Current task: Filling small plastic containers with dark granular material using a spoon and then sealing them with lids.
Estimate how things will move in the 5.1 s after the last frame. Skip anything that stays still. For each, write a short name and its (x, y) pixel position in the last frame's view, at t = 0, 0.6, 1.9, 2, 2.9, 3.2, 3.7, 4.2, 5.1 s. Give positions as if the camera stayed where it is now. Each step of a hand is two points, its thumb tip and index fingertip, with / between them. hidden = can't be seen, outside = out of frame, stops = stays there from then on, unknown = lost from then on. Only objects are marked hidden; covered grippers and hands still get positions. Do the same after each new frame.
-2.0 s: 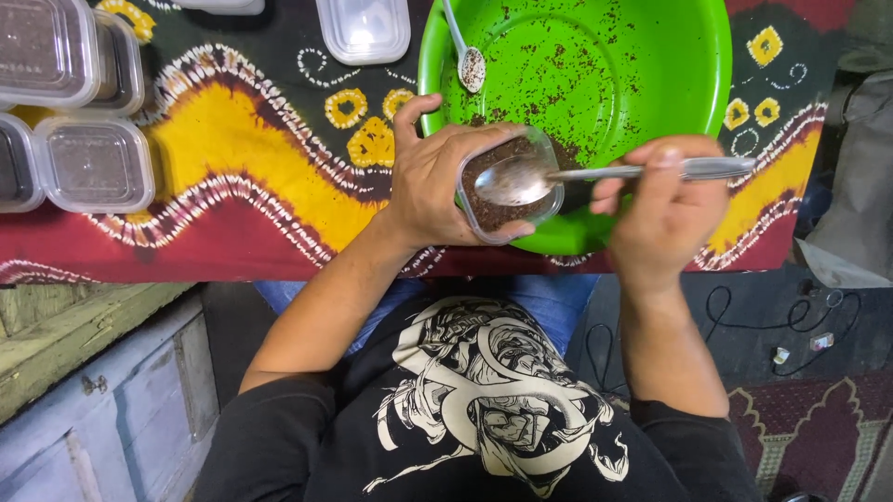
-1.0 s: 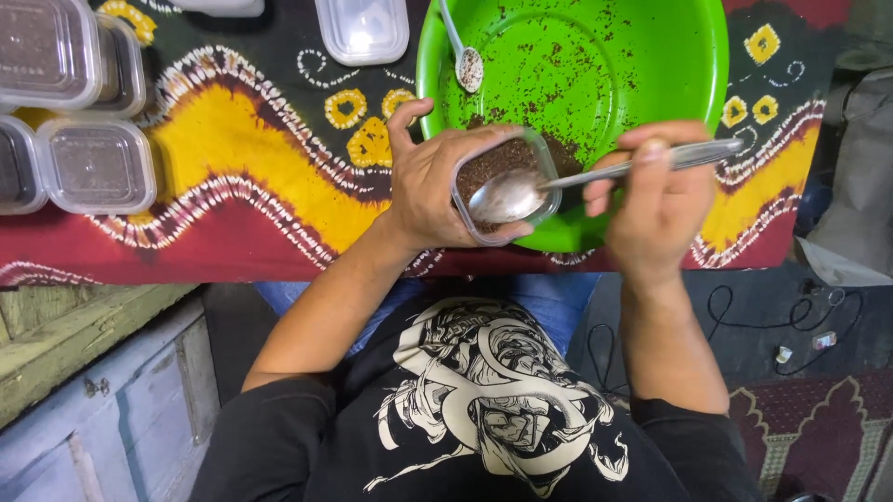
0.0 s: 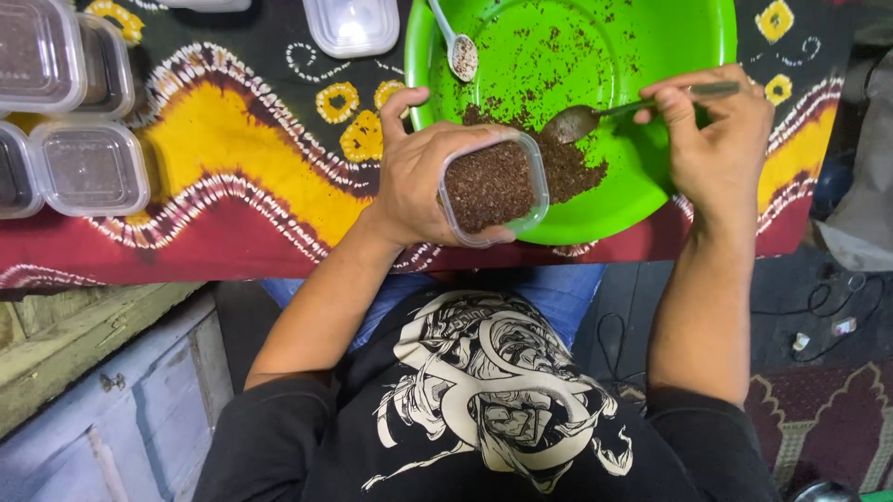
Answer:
metal spoon: (635, 107) (686, 110) (610, 182) (594, 169) (661, 99) (680, 97) (612, 208) (606, 191) (583, 175)
right hand: (662, 79)/(649, 99) (738, 68)/(714, 89) (649, 161)/(617, 170) (629, 148)/(603, 159) (685, 60)/(669, 93) (734, 44)/(702, 74) (666, 239)/(635, 216) (653, 171)/(620, 178) (609, 151)/(588, 161)

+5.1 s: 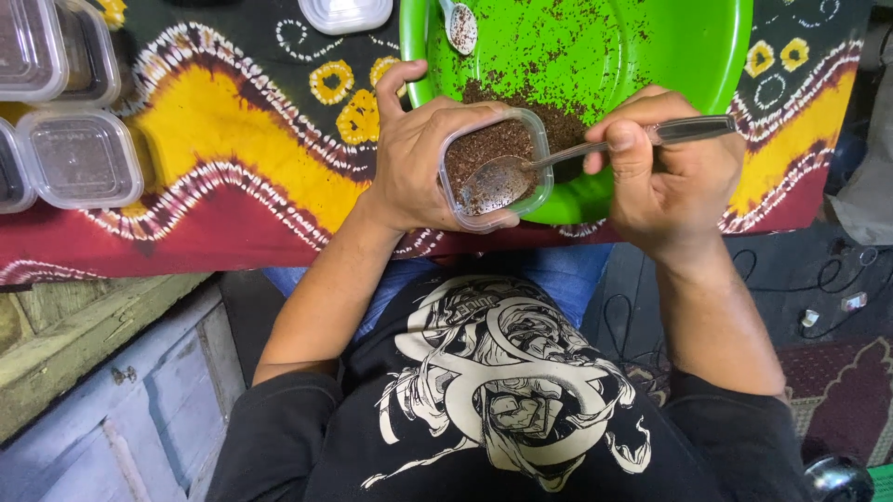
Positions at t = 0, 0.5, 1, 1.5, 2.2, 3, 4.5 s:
metal spoon: (589, 148) (591, 134) (593, 144) (706, 76) (710, 81) (587, 187) (552, 221)
small clear plastic container of dark granules: (494, 167) (497, 167) (497, 159) stops
left hand: (522, 223)/(495, 113) (531, 216)/(492, 113) (535, 205)/(485, 106) (534, 204)/(485, 107) (537, 201)/(485, 104) (542, 198)/(486, 98) (535, 197)/(480, 99)
right hand: (616, 120)/(594, 133) (645, 101)/(614, 113) (658, 119)/(621, 133) (739, 53)/(723, 72) (763, 44)/(740, 52) (589, 231)/(593, 222) (549, 258)/(556, 229)

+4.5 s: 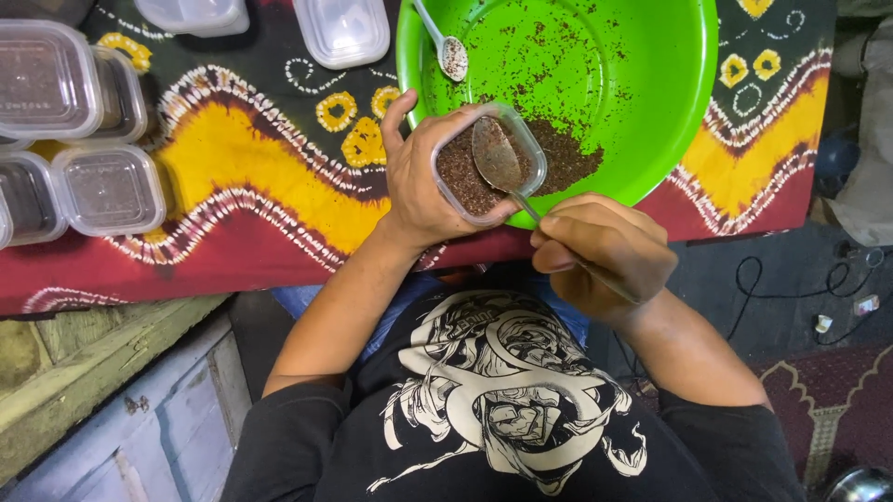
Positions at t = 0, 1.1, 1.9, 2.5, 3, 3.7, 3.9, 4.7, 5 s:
metal spoon: (540, 222) (611, 207) (632, 82) (666, 67) (604, 109) (612, 126) (590, 107) (525, 103) (570, 86)
small clear plastic container of dark granules: (487, 165) (486, 162) (487, 166) (502, 184) (500, 187) (499, 188) (502, 193) (510, 201) (511, 195)
left hand: (525, 204)/(470, 117) (528, 205)/(467, 122) (525, 210)/(473, 121) (521, 246)/(504, 132) (518, 251)/(509, 133) (516, 251)/(510, 136) (517, 250)/(517, 138) (516, 263)/(504, 154) (520, 254)/(511, 140)
right hand: (538, 255)/(544, 230) (708, 258)/(695, 237) (645, 61)/(632, 74) (753, 2)/(720, 14) (671, 72)/(634, 86) (699, 81)/(659, 94) (629, 59)/(596, 86) (516, 85)/(507, 102) (596, 5)/(578, 48)

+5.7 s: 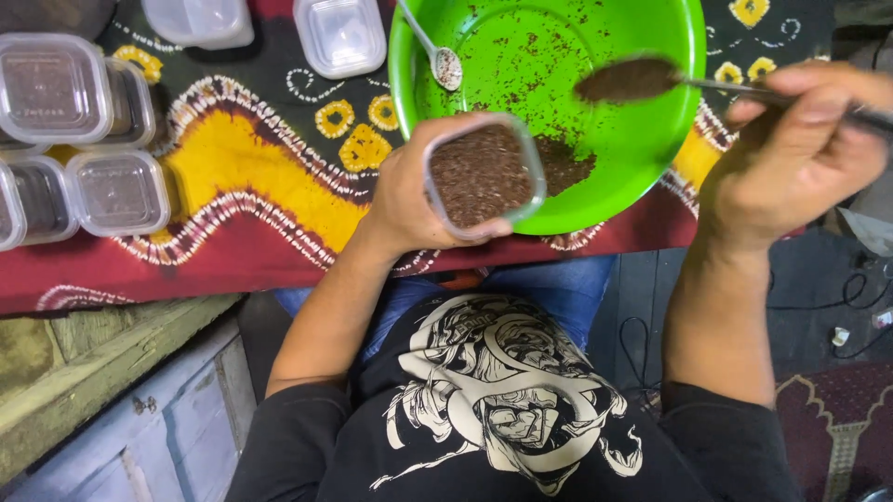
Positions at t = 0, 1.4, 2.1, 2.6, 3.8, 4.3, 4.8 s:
metal spoon: (733, 88) (618, 106) (579, 42) (622, 17) (604, 16) stops
small clear plastic container of dark granules: (481, 176) (454, 166) (469, 138) (566, 64) (385, 153) stops
green plastic basin: (546, 81) (560, 75) (585, 50) outside (645, 7) stops
left hand: (509, 238)/(475, 122) (506, 206)/(441, 117) (510, 175)/(447, 88) (596, 111)/(560, 10) (397, 195)/(356, 115) (302, 56)/outside (297, 72)/(304, 41)
right hand: (830, 91)/(790, 77) (667, 141)/(673, 103) (690, 124)/(694, 91) (755, 76)/(785, 58) (477, 163)/(465, 145) (412, 51)/(387, 23) (387, 53)/(366, 38)

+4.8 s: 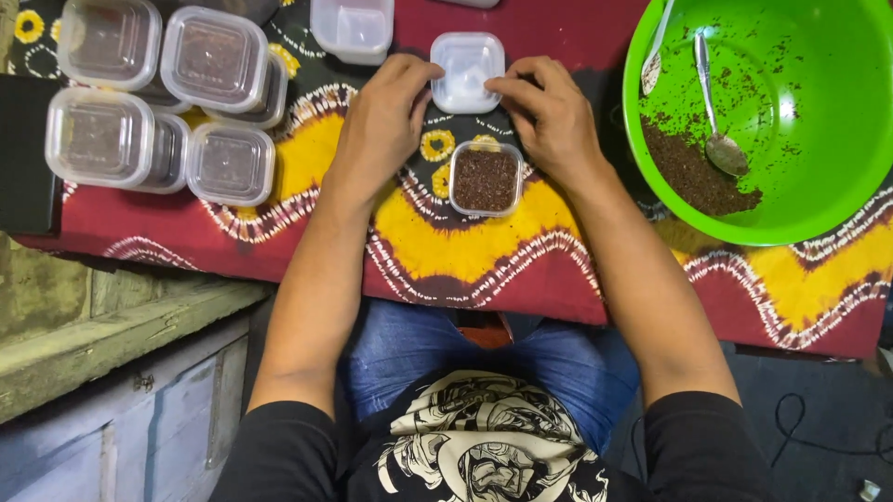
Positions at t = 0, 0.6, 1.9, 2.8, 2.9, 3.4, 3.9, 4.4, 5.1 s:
clear square plastic lid: (467, 72) (470, 71) (489, 73) (494, 106) (494, 108) (498, 140) (494, 94) (494, 100) (503, 138)
left hand: (428, 95)/(443, 71) (428, 98)/(444, 83) (455, 80)/(461, 72) (458, 94)/(465, 59) (458, 96)/(464, 64) (477, 118)/(482, 77) (462, 103)/(464, 44) (461, 115)/(460, 71) (481, 171)/(491, 84)
right hand: (506, 97)/(493, 81) (499, 100)/(493, 83) (529, 102)/(517, 85) (535, 97)/(527, 82) (534, 97)/(527, 81) (535, 101)/(518, 87) (546, 96)/(539, 77) (537, 101)/(536, 73) (556, 109)/(543, 96)

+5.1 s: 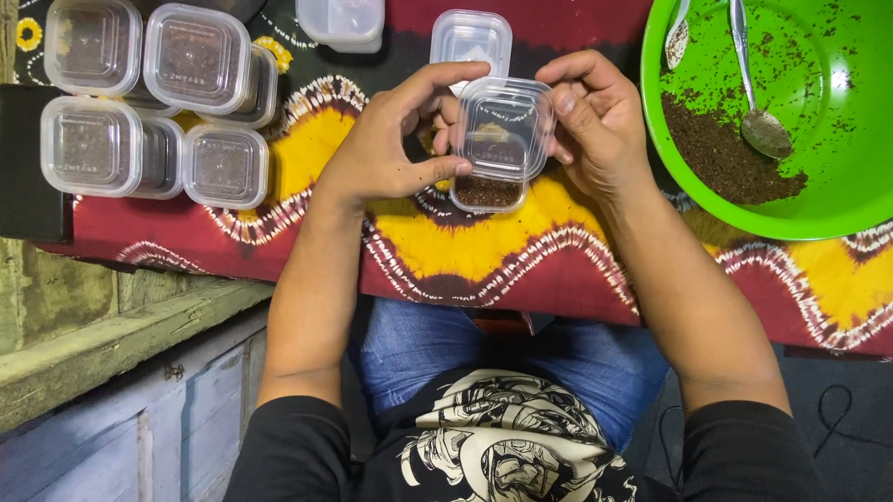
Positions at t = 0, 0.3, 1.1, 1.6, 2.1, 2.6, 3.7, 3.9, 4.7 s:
clear square plastic lid: (504, 128) (496, 124) (498, 152) (490, 170) (486, 173) (486, 172) (485, 178) (484, 177) (494, 162)
left hand: (476, 169)/(483, 71) (472, 169)/(474, 70) (475, 218)/(481, 94) (472, 221)/(475, 126) (467, 224)/(469, 129) (470, 219)/(468, 126) (461, 137)/(457, 152) (463, 140)/(459, 152) (460, 151)/(453, 142)
right hand: (557, 95)/(544, 81) (543, 91)/(536, 74) (507, 208)/(529, 98) (500, 225)/(510, 129) (502, 214)/(505, 130) (504, 215)/(506, 131) (515, 137)/(522, 155) (515, 139)/(519, 151) (528, 149)/(528, 153)

